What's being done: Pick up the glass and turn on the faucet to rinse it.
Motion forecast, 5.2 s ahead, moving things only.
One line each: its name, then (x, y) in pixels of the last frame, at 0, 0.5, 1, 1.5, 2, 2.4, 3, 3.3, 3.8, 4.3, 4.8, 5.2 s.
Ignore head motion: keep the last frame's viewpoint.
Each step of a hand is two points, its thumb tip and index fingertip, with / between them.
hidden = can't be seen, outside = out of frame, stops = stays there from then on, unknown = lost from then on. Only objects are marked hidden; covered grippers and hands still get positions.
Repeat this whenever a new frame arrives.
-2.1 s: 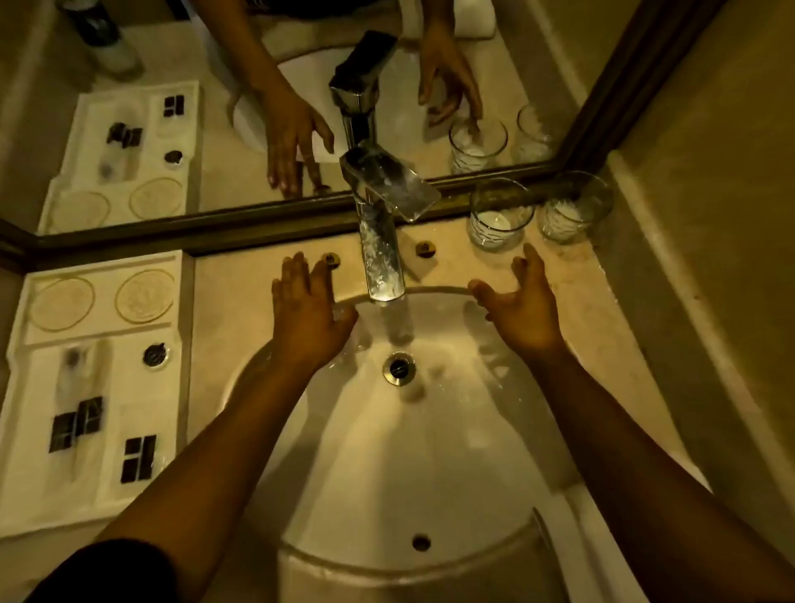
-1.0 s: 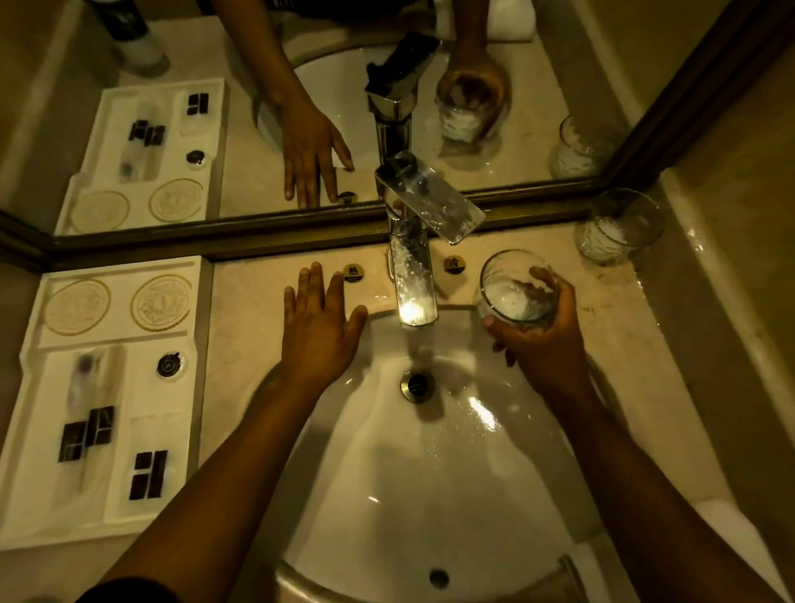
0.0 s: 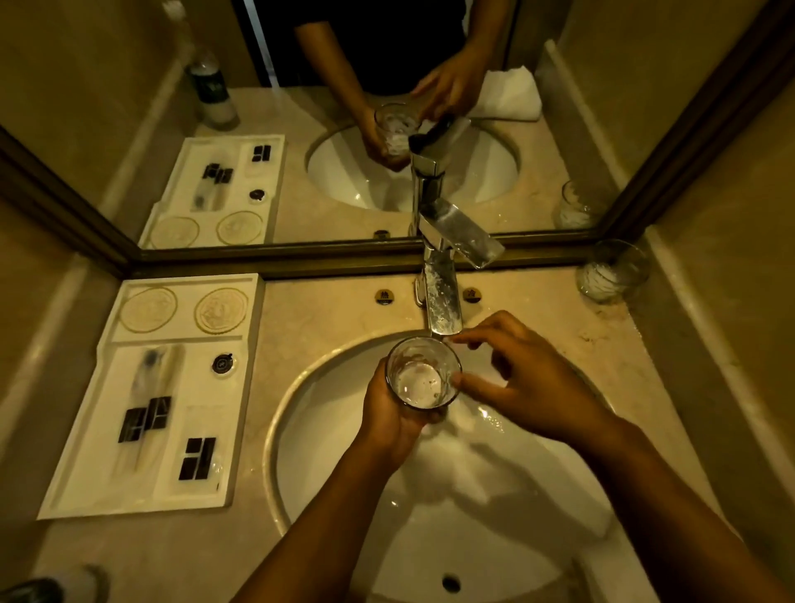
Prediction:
clear drinking glass: (422, 377) (413, 382) (413, 379) (412, 382) (421, 379) (424, 357) (431, 375) (433, 367) (429, 373) (432, 377) (435, 367) (427, 369)
chrome faucet lever handle: (461, 233) (444, 228) (442, 221) (446, 215) (457, 220) stops
left hand: (401, 354)/(428, 357) (395, 362)/(426, 373) (395, 361)/(419, 370) (394, 366)/(417, 376) (405, 360)/(431, 370) (414, 339)/(434, 345) (425, 356)/(435, 379) (425, 347)/(437, 375) (421, 354)/(438, 363) (426, 352)/(444, 368) (427, 347)/(441, 360) (432, 346)/(437, 380)
right hand: (456, 370)/(455, 328) (436, 236)/(448, 196) (435, 227)/(436, 203) (432, 218)/(454, 187) (451, 402)/(436, 387) (433, 400)/(407, 366) (426, 407)/(415, 396) (417, 394)/(419, 395) (410, 396)/(406, 396) (422, 369)/(416, 385) (413, 370)/(407, 388) (413, 397)/(412, 393)

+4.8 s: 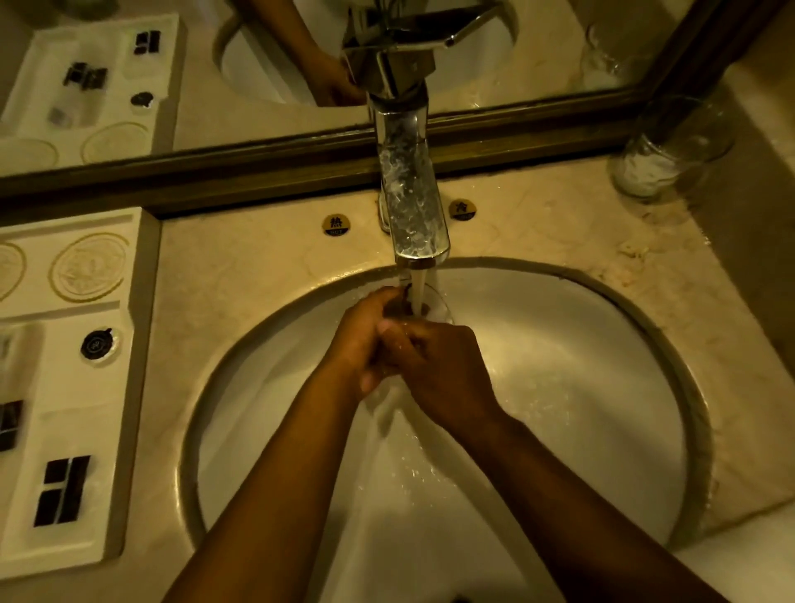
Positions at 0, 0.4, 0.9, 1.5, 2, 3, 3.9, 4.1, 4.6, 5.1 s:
clear drinking glass: (416, 317) (404, 321) (409, 322) (408, 313) (414, 328) (404, 329) (404, 334) (409, 331) (409, 327) (410, 321)
left hand: (404, 291)/(425, 306) (410, 288)/(423, 334) (400, 293)/(422, 305) (384, 303)/(407, 323) (402, 311)/(413, 334) (401, 295)/(425, 322) (413, 295)/(423, 317) (407, 296)/(429, 313) (396, 299)/(427, 310) (395, 293)/(424, 297)
right hand: (382, 324)/(377, 350) (386, 363)/(387, 356) (371, 356)/(371, 347) (374, 340)/(379, 323) (389, 372)/(376, 354) (402, 378)/(381, 354) (403, 386)/(379, 354) (381, 401)/(372, 364) (402, 371)/(379, 337) (405, 356)/(394, 339)

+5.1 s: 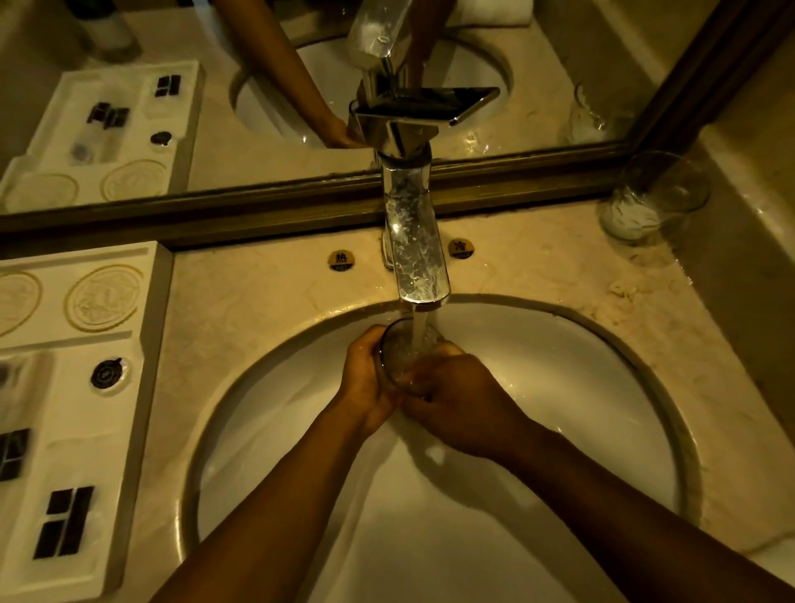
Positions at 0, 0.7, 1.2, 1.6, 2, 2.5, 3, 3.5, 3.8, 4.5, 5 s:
clear drinking glass: (410, 354) (407, 383) (422, 357) (422, 350) (428, 360) (436, 358) (439, 369) (426, 354) (417, 362) (408, 375) (417, 371)
left hand: (395, 326)/(423, 331) (410, 347)/(432, 385) (414, 327)/(412, 322) (408, 331)/(419, 334) (438, 337)/(433, 331) (433, 331)/(434, 330) (425, 336)/(434, 325) (403, 337)/(419, 337) (395, 327)/(414, 337) (400, 343)/(415, 352) (408, 349)/(423, 348)
right hand: (405, 390)/(394, 372) (428, 372)/(422, 378) (434, 332)/(425, 314) (429, 331)/(420, 325) (436, 338)/(409, 343) (450, 329)/(431, 329) (462, 344)/(427, 342) (420, 344)/(412, 333) (414, 372)/(405, 363) (410, 363)/(398, 366) (418, 336)/(403, 353)

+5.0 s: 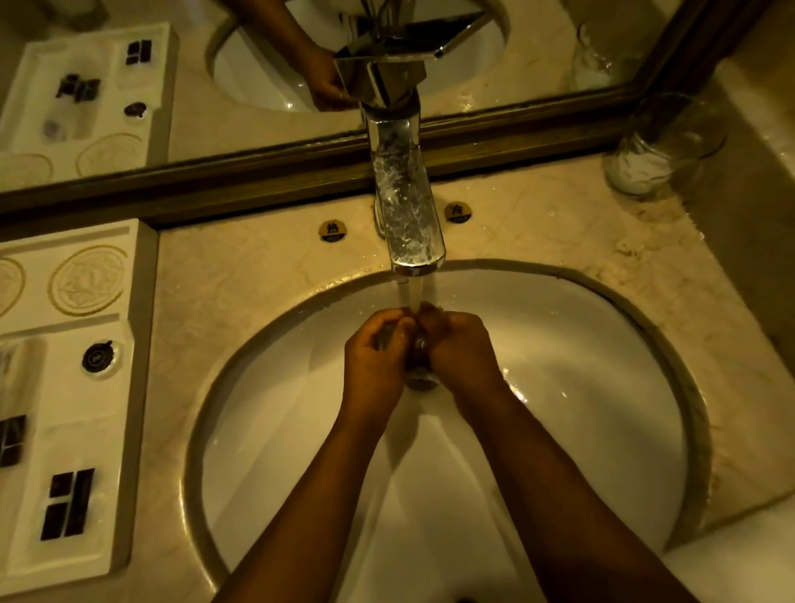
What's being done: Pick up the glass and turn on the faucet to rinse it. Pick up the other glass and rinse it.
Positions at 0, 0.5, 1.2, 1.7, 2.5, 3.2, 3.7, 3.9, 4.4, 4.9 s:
clear drinking glass: (416, 342) (415, 340) (409, 341) (412, 333) (431, 408) (513, 349) (543, 196) (543, 180) (554, 167) (555, 167)
clear drinking glass: (662, 147) (662, 147) (662, 147) (662, 147) (662, 147) (662, 147) (662, 147) (661, 141) (655, 142) (663, 172)
left hand: (406, 319)/(422, 318) (398, 305)/(416, 312) (398, 316)/(413, 322) (397, 310)/(411, 316) (429, 371)/(452, 401) (549, 405)/(490, 293) (585, 220)/(515, 139) (579, 207)/(515, 125) (585, 196)/(525, 111) (557, 258)/(515, 199)
right hand: (416, 306)/(401, 324) (413, 305)/(396, 325) (407, 333)/(392, 336) (404, 313)/(389, 326) (442, 362)/(432, 376) (560, 294)/(563, 272) (632, 170)/(706, 146) (613, 159)/(712, 137) (626, 137)/(711, 140) (620, 179)/(732, 152)

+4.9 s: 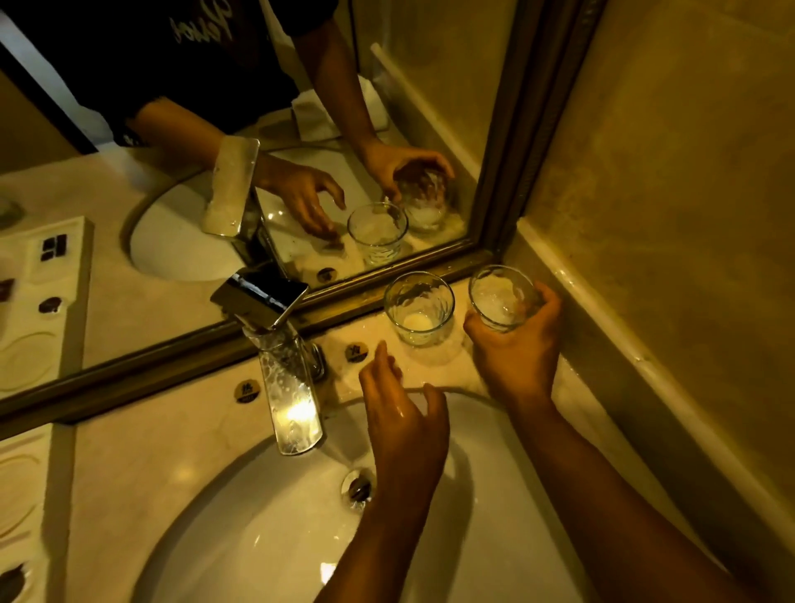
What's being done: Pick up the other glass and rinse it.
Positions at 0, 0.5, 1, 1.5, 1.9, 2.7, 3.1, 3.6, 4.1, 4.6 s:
clear drinking glass: (502, 302) (428, 446) (330, 466) (344, 474) (342, 477) (335, 473) (332, 458) (328, 459) (325, 446) (330, 455)
left hand: (434, 390)/(391, 348) (372, 442)/(407, 442) (320, 438)/(344, 441) (323, 446)/(338, 445) (323, 455)/(342, 470) (322, 444)/(347, 484) (313, 450)/(338, 440) (311, 439)/(338, 466) (289, 441)/(331, 439) (311, 444)/(327, 485)
right hand: (468, 318)/(540, 287) (384, 473)/(461, 416) (319, 516)/(321, 474) (310, 540)/(295, 512) (337, 531)/(322, 513) (318, 528)/(313, 492) (318, 445)/(325, 459) (310, 512)/(300, 495) (300, 482)/(297, 475) (311, 505)/(307, 497)

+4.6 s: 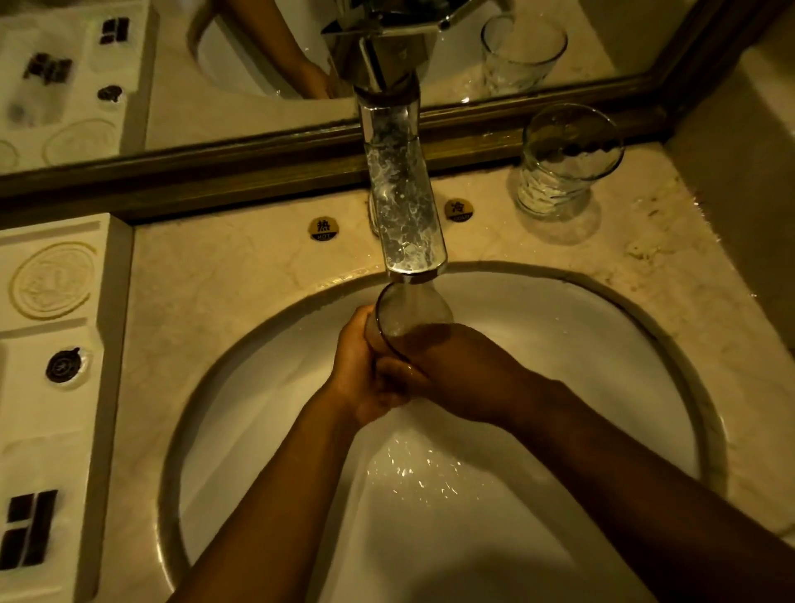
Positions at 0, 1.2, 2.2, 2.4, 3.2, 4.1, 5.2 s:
clear drinking glass: (407, 321) (394, 321) (399, 317) (406, 324) (398, 328) (401, 334) (411, 349)
left hand: (386, 306)/(403, 350) (372, 293)/(398, 306) (380, 292)/(395, 306) (390, 293)/(412, 346) (397, 307)/(400, 296) (373, 302)/(397, 301) (408, 314)/(430, 332)
right hand: (386, 363)/(378, 357) (389, 368)/(367, 352) (380, 367)/(355, 343) (401, 377)/(375, 354) (425, 300)/(394, 316) (413, 310)/(399, 329) (411, 387)/(376, 364)

